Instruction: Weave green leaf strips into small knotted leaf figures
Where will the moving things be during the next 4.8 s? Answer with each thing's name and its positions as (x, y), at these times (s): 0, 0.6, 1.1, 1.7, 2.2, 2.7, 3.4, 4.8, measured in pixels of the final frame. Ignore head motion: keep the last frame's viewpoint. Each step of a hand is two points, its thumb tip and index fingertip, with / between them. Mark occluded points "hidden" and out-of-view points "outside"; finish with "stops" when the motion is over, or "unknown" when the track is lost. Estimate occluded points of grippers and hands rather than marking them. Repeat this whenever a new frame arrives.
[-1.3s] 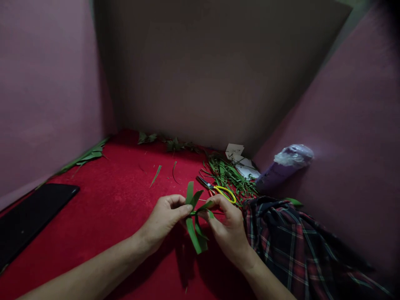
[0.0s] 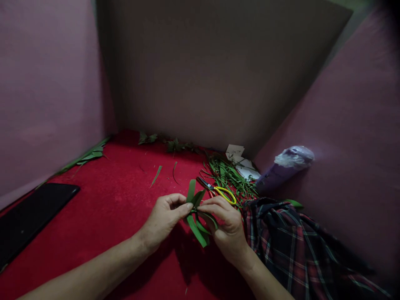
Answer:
left hand: (195, 205)/(195, 209) (198, 212)/(195, 210) (196, 212)/(196, 205) (194, 206)/(194, 203) (197, 210)/(197, 206) (197, 211)/(199, 205) stops
right hand: (205, 214)/(196, 211) (206, 214)/(195, 210) (206, 207)/(199, 206) (205, 215)/(199, 213) (203, 210)/(199, 215) (200, 211)/(194, 208) (198, 215)/(206, 218) (200, 212)/(206, 219)

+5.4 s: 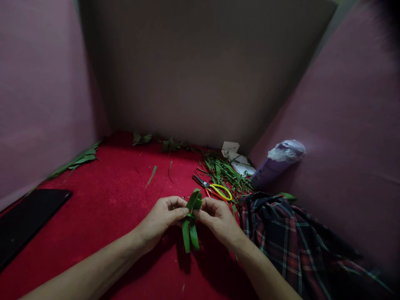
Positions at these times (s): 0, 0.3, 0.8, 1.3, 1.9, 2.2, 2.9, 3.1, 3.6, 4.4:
woven green leaf strip figure: (191, 215) (188, 213) (189, 216) (192, 218) (191, 217) (190, 218) (191, 219) (191, 220) (193, 224) (191, 227)
left hand: (192, 211)/(191, 213) (192, 207)/(189, 212) (193, 212)/(191, 217) (195, 216)/(195, 220) (195, 211)/(194, 219) (194, 212)/(191, 219) (193, 210)/(191, 214) (194, 209)/(190, 213) (196, 215)/(190, 219) (192, 222)/(187, 226)

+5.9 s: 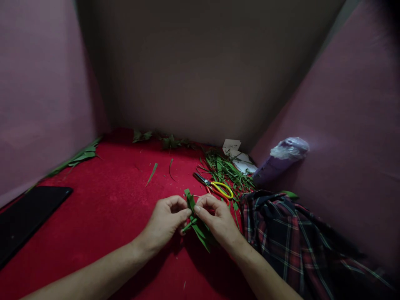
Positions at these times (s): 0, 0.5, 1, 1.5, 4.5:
woven green leaf strip figure: (193, 219) (192, 219) (192, 218) (193, 217) (187, 211)
left hand: (195, 209)/(188, 214) (195, 210)/(190, 214) (196, 208)/(192, 213) (197, 206)/(194, 211) (187, 200)/(186, 203)
right hand: (196, 207)/(199, 215) (196, 205)/(199, 214) (195, 205)/(197, 214) (197, 203)/(197, 213) (209, 211)/(203, 204)

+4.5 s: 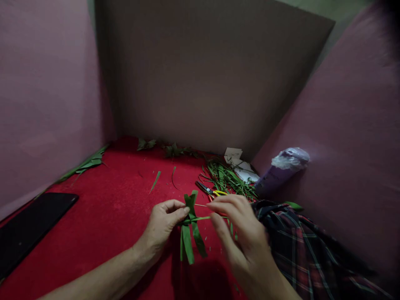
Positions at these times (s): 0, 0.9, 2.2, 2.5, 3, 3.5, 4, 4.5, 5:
left hand: (191, 209)/(190, 212) (197, 212)/(195, 215) (191, 208)/(191, 210) (192, 209)/(190, 212) (195, 213)/(191, 218) (200, 217)/(193, 223) (202, 219)/(201, 224) (201, 213)/(201, 219) (200, 216)/(200, 224)
right hand: (213, 220)/(207, 213) (202, 215)/(203, 220) (206, 213)/(203, 215) (207, 214)/(203, 215) (205, 213)/(204, 217) (203, 213)/(205, 217) (203, 213)/(204, 218) (202, 213)/(202, 214) (202, 214)/(199, 219)

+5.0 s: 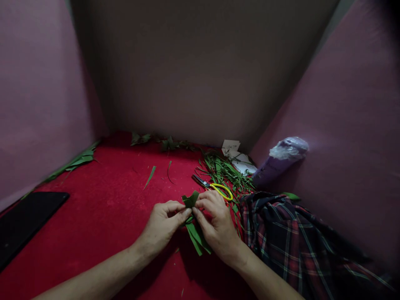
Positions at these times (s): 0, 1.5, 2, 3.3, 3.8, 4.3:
woven green leaf strip figure: (191, 217) (189, 220) (189, 222) (191, 222) (192, 223) (189, 225)
left hand: (194, 211)/(194, 219) (193, 211)/(189, 220) (194, 215)/(192, 221) (195, 213)/(195, 220) (196, 214)/(192, 217) (191, 216)/(186, 221)
right hand: (196, 208)/(193, 213) (195, 209)/(197, 216) (194, 209)/(197, 218) (195, 210)/(197, 213) (197, 208)/(200, 214) (210, 192)/(206, 198)

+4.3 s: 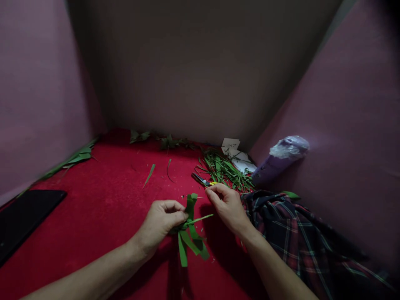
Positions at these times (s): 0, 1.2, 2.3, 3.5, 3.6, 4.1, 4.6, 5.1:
woven green leaf strip figure: (189, 223) (184, 215) (187, 220) stops
thin wooden toothpick: (207, 188) hidden hidden (194, 206) (194, 207) (194, 208) stops
left hand: (191, 215)/(186, 220) (188, 203)/(185, 209) (190, 216)/(189, 214) (190, 210)/(185, 213) stops
right hand: (210, 191)/(206, 196) (199, 213)/(200, 218) (195, 212)/(187, 214) (200, 205)/(199, 206) (200, 206)/(199, 205) (201, 209)/(199, 209) (200, 210)/(198, 212) (201, 212)/(197, 213)

